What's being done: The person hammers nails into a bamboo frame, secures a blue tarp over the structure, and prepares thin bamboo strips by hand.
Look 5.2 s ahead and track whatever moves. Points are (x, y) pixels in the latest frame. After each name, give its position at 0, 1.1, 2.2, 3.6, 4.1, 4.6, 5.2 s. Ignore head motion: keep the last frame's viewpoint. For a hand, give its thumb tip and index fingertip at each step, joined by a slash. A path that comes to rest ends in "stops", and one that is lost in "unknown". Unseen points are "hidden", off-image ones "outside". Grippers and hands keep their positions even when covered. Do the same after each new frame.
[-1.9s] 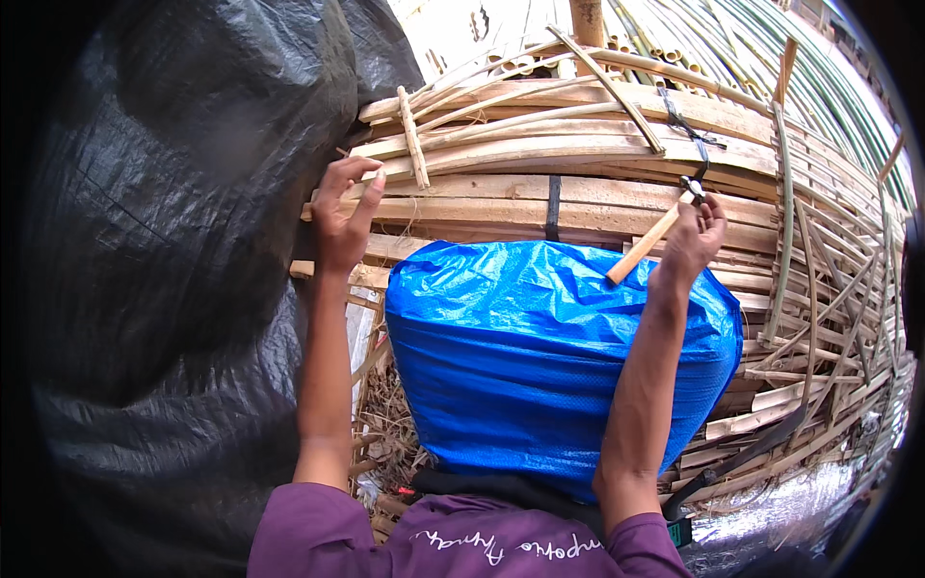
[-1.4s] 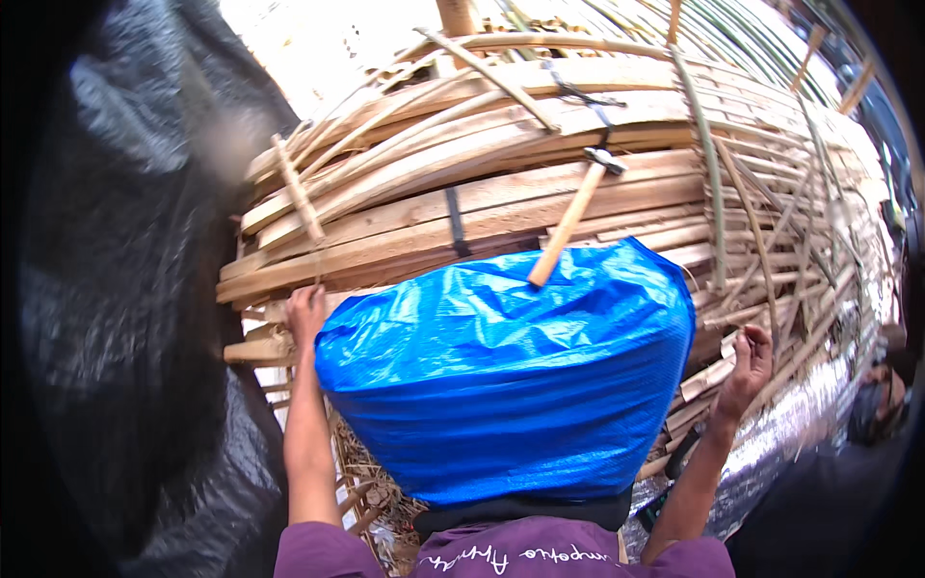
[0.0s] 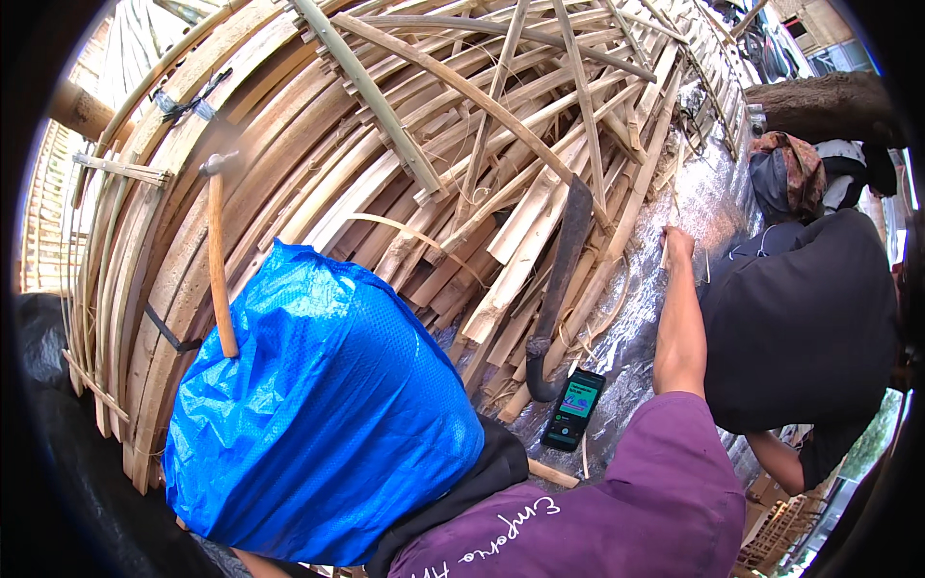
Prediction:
thin bamboo stick: (672, 210) (826, 267) (668, 449) stops
bunch of long bamboo sticks: (484, 104) (484, 104) (484, 104) (471, 85) (486, 75) outside outside
right hand: (664, 224)/(661, 225) (745, 222)/(755, 214) (677, 235)/(697, 217) (525, 142)/(538, 124) (549, 130)/(553, 113) (569, 28)/(580, 39) (704, 35)/(696, 29)

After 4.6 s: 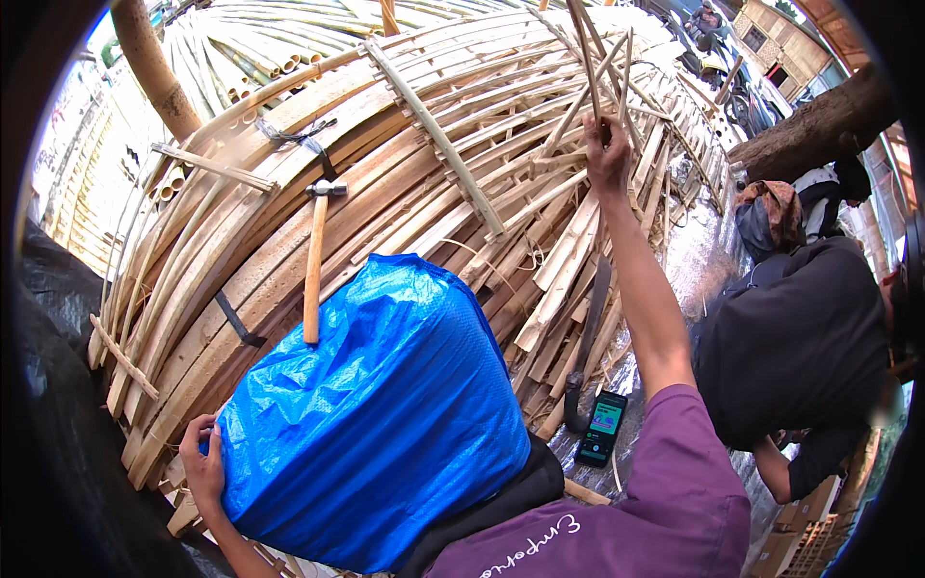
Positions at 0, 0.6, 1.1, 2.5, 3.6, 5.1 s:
bunch of long bamboo sticks: (596, 79) (681, 75) (751, 89) hidden hidden hidden
slatted bamboo panel: (513, 108) (513, 108) (513, 108) (513, 108) (559, 67) outside
right hand: (587, 119)/(593, 127) (669, 113)/(666, 109) (734, 138)/(732, 133) (490, 222)/(517, 177) (603, 161)/(597, 133) (563, 232)/(557, 208)

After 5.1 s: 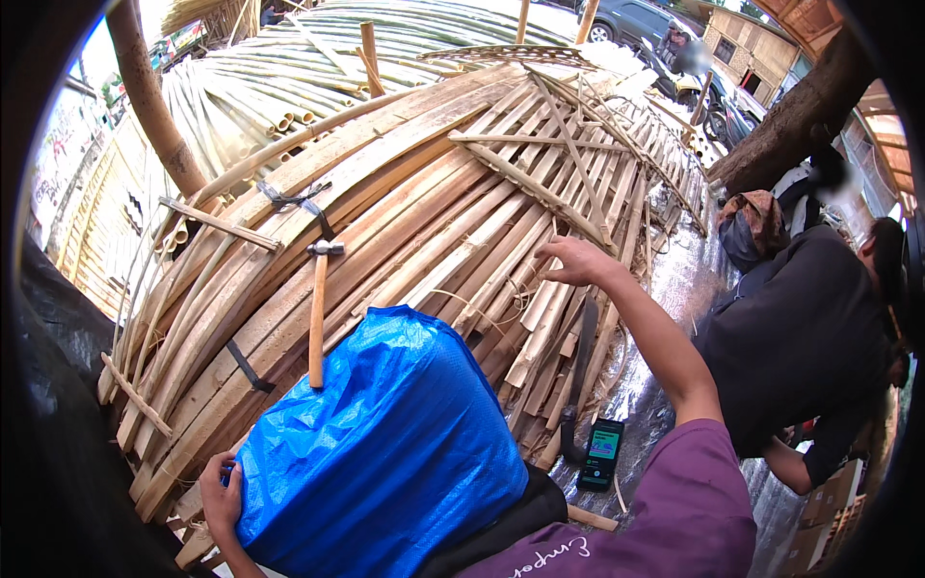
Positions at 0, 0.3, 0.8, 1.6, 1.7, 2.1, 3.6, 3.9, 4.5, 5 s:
thin bamboo stick: (649, 260) (649, 260) (649, 260) (640, 305) stops
short bamboo slat with curling strip: hidden hidden hidden hidden hidden hidden hidden hidden (503, 403) (575, 445)
left hand: (236, 466)/(231, 458) (234, 468)/(229, 458) (232, 469)/(229, 461) (232, 469)/(228, 460) (234, 467)/(230, 458) (232, 470)/(228, 461) (232, 470)/(228, 461) (230, 471)/(225, 461) (219, 512)/(215, 503) (217, 496)/(212, 486)
right hand: (546, 274)/(539, 253) (494, 328)/(489, 310) (485, 348)/(485, 335) (635, 337)/(640, 339) (633, 334)/(634, 338) (625, 348)/(642, 334) (504, 418)/(508, 403) (485, 411)/(491, 406) (495, 408)/(495, 399) (579, 464)/(566, 403)

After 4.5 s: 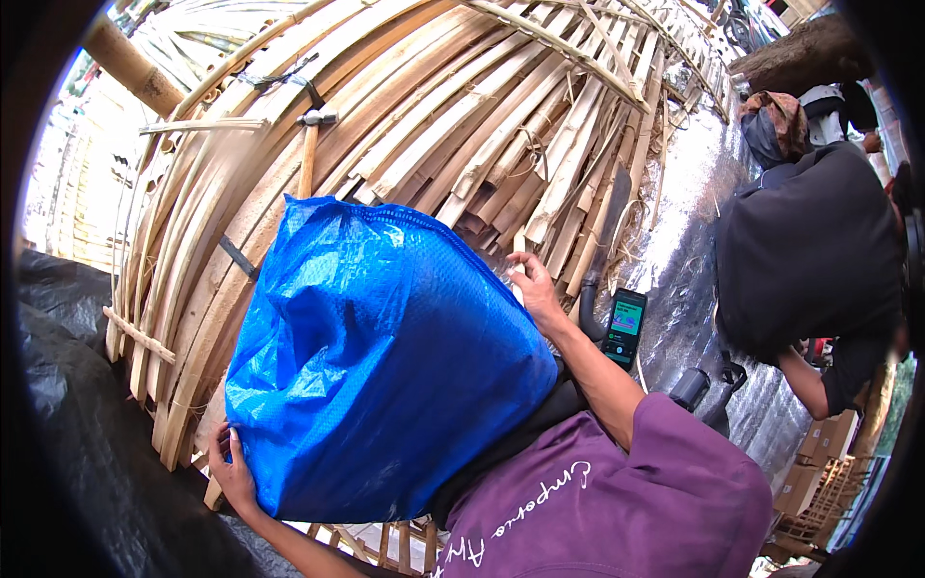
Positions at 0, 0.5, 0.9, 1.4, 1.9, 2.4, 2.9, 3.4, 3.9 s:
short bamboo slat with curling strip: (517, 267) (601, 311) (476, 215) (329, 401) (347, 450) (352, 475) (349, 455) (293, 445) (288, 460)
left hand: (230, 433)/(226, 424) (225, 415)/(220, 406) (246, 372)/(234, 354) (246, 407)/(244, 375) (265, 463)/(261, 439) (279, 456)/(284, 432) (281, 435)/(287, 415) (261, 438)/(263, 413) (257, 453)/(259, 430)
right hand: (510, 273)/(509, 264) (606, 332)/(589, 263) (505, 271)/(466, 204) (394, 414)/(345, 377) (331, 427)/(362, 439) (344, 470)/(351, 461) (336, 439)/(355, 434) (318, 440)/(337, 437) (306, 445)/(330, 438)

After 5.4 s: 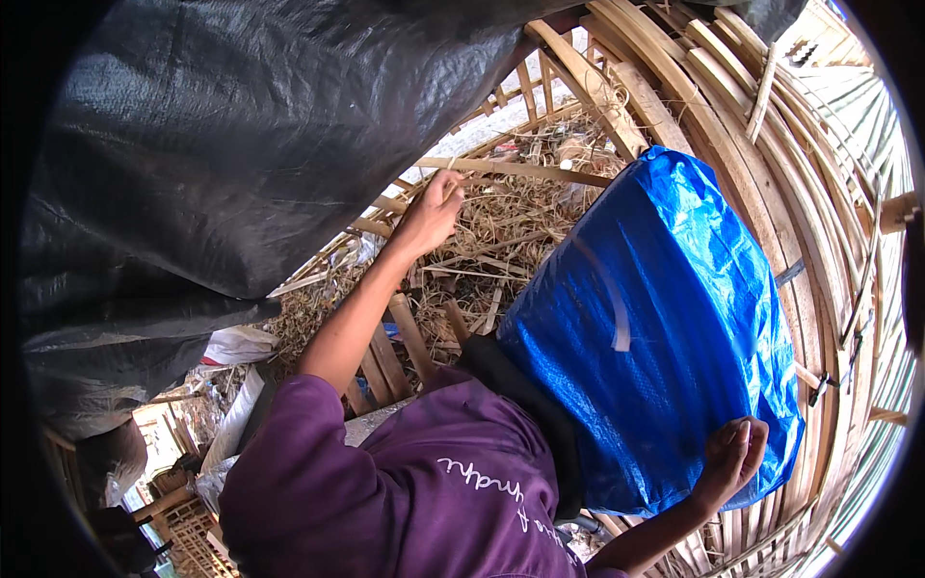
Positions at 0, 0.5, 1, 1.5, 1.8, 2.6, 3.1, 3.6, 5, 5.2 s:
left hand: (460, 193)/(456, 185) (401, 239)/(396, 215) (373, 207)/(361, 186) (362, 217)/(356, 193) (370, 220)/(357, 196) (480, 278)/(473, 275) (491, 296)/(487, 292) (480, 302)/(478, 294) (471, 304)/(471, 303) (473, 301)/(474, 299)
right hand: (748, 424)/(738, 427) (767, 457)/(770, 444) (757, 463)/(761, 454) (761, 459)/(764, 451) (761, 463)/(764, 455) (803, 486)/(801, 476) (800, 493)/(801, 486) (802, 493)/(804, 482) (693, 162)/(697, 141) (582, 110)/(574, 62)

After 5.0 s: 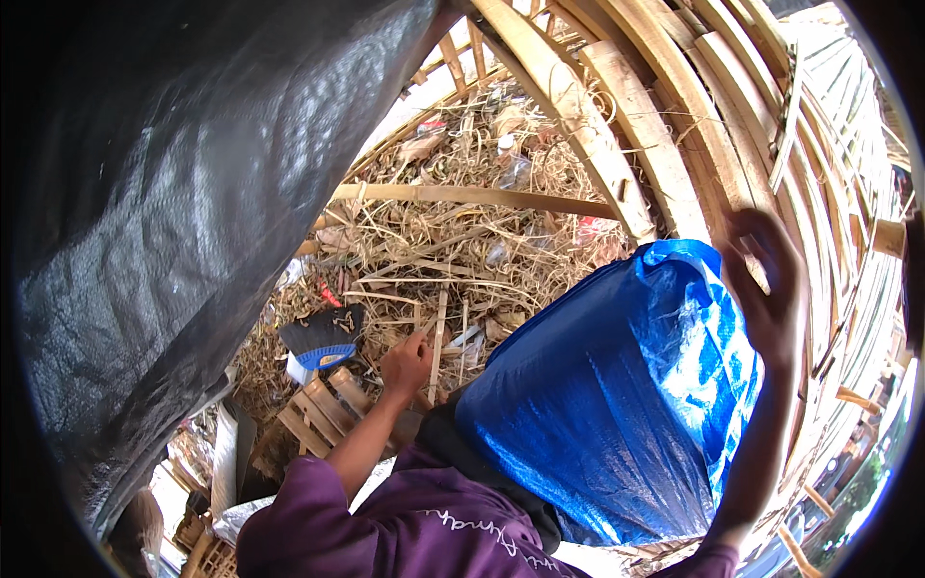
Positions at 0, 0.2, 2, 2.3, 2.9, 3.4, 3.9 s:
thin bamboo scrap strips: (426, 275) (426, 275) (462, 281) (445, 274) (386, 303) (406, 251) (326, 304)
left hand: (424, 345)/(423, 342) (425, 342)/(426, 337) (479, 281)/(479, 249) (462, 274)/(461, 252) (406, 258)/(404, 238) (381, 196)/(209, 161) (171, 214)/(147, 182)
right hand: (719, 251)/(730, 214) (552, 119)/(541, 43) (549, 91)/(531, 56) (545, 93)/(514, 55) (563, 118)/(557, 56) (793, 332)/(798, 301) (833, 398)/(848, 361)

